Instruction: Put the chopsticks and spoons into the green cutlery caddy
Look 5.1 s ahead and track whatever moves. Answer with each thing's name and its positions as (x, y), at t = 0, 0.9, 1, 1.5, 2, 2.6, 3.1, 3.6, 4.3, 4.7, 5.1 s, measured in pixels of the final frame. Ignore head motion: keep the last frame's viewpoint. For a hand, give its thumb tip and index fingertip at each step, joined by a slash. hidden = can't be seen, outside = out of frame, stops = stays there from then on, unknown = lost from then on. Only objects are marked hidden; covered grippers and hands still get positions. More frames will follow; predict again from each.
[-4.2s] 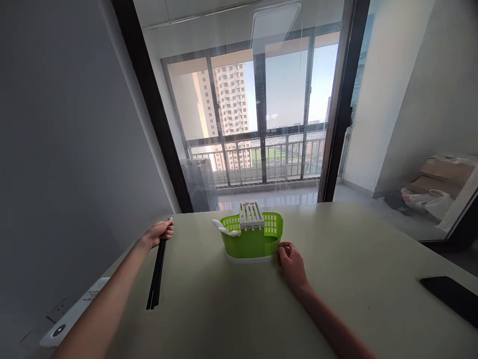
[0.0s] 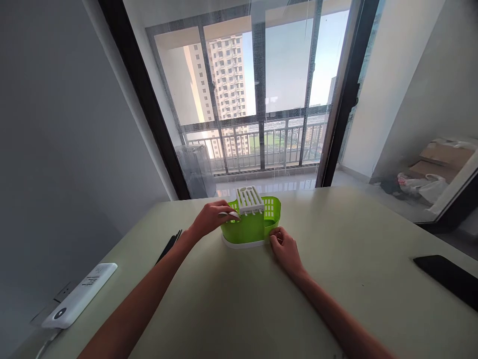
bunch of white spoons: (230, 214) (179, 214) (182, 229) (184, 248) (185, 250) (187, 252) (187, 249) (187, 249) (192, 247) stops
green cutlery caddy: (250, 220) (250, 220) (250, 220) (250, 220) (250, 220) (250, 220) (250, 220) (250, 220) (250, 220) (250, 219) (237, 209)
left hand: (236, 218)/(237, 214) (179, 197)/(178, 207) (185, 207)/(179, 217) (198, 228)/(184, 237) unknown

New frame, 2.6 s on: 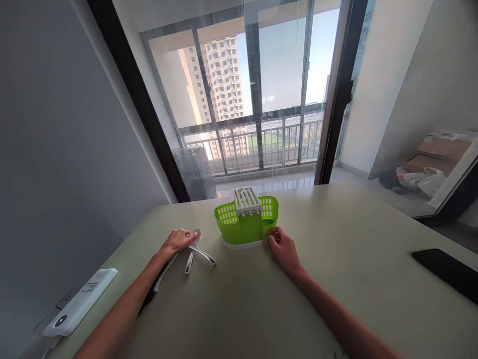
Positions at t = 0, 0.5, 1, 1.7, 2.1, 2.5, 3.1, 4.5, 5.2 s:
green cutlery caddy: (246, 220) (246, 220) (246, 220) (246, 220) (248, 220) (235, 210) (207, 204) (185, 211) (185, 211)
left hand: (198, 233)/(192, 242) (202, 231)/(191, 240) (200, 230)/(190, 238) (218, 199)/(215, 193) (257, 206)/(255, 194) (231, 198)/(234, 190) (202, 191)/(205, 185) (261, 236)/(266, 228) (265, 244)/(271, 252)
right hand: (270, 236)/(269, 239) (270, 237)/(268, 239) (270, 236)/(268, 238) (271, 235)/(270, 237) (271, 235)/(269, 237) (269, 237)/(268, 237) (269, 237)/(268, 238) (264, 242)/(262, 244) (263, 259)/(260, 264)

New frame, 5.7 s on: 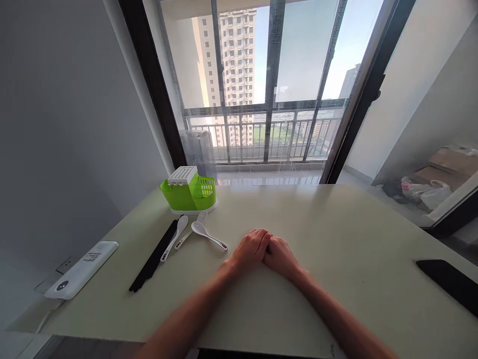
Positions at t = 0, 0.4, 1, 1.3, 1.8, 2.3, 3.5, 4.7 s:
left hand: (269, 235)/(273, 244) (268, 236)/(272, 245) (267, 238)/(272, 245) (268, 238)/(272, 245) (267, 238)/(271, 247) (267, 238)/(270, 247) (266, 238)/(269, 247) (252, 246)/(255, 236)

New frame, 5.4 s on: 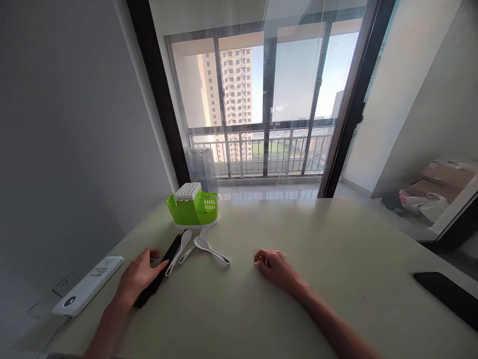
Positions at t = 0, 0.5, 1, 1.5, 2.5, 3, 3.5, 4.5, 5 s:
bunch of black chopsticks: (161, 270) (160, 271) (153, 266) (151, 264) (146, 260) (226, 270) (248, 257) (254, 251) (253, 253)

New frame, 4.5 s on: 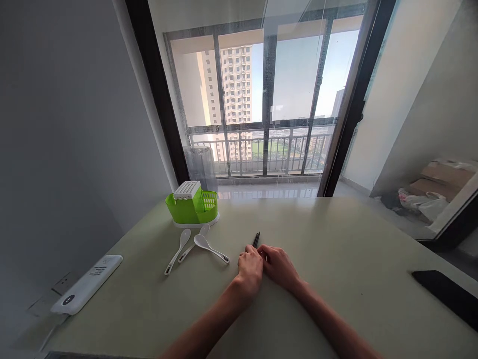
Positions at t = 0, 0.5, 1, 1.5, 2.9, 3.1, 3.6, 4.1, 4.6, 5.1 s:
bunch of black chopsticks: (253, 249) (252, 252) (245, 273) stops
bunch of white spoons: (193, 245) (193, 245) (193, 245) (195, 246) (196, 243) (200, 241) (203, 242) (203, 242) (205, 243) (211, 242)
left hand: (263, 258)/(259, 251) (254, 261)/(253, 255) (222, 256)/(222, 251) (202, 255)/(198, 244) (204, 245)/(191, 236) (206, 244)/(196, 234) (207, 244)/(197, 233) (207, 244)/(197, 243) (208, 247)/(199, 247) (214, 246)/(206, 243)

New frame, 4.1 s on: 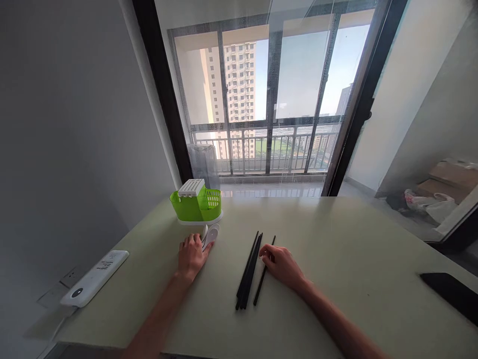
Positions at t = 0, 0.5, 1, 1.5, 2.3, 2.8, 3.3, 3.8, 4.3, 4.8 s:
bunch of white spoons: (207, 239) (209, 240) (215, 239) (263, 240) (283, 244) (286, 248) (287, 251) (290, 257) (291, 265) (292, 271)
left hand: (210, 241)/(200, 240) (212, 244)/(203, 244) (218, 243)/(210, 240) (267, 246)/(260, 243) (286, 261)/(283, 239) (288, 271)/(287, 243) (296, 270)/(288, 251) (308, 279)/(288, 253) (297, 282)/(288, 265) (298, 284)/(289, 272)
right hand: (267, 257)/(261, 260) (267, 258)/(261, 260) (267, 255)/(261, 257) (272, 234)/(272, 222) (285, 228)/(284, 229) (285, 228)/(283, 231) (280, 234)/(282, 233) (280, 234)/(280, 233) (279, 235)/(279, 235) (279, 237)/(277, 237)

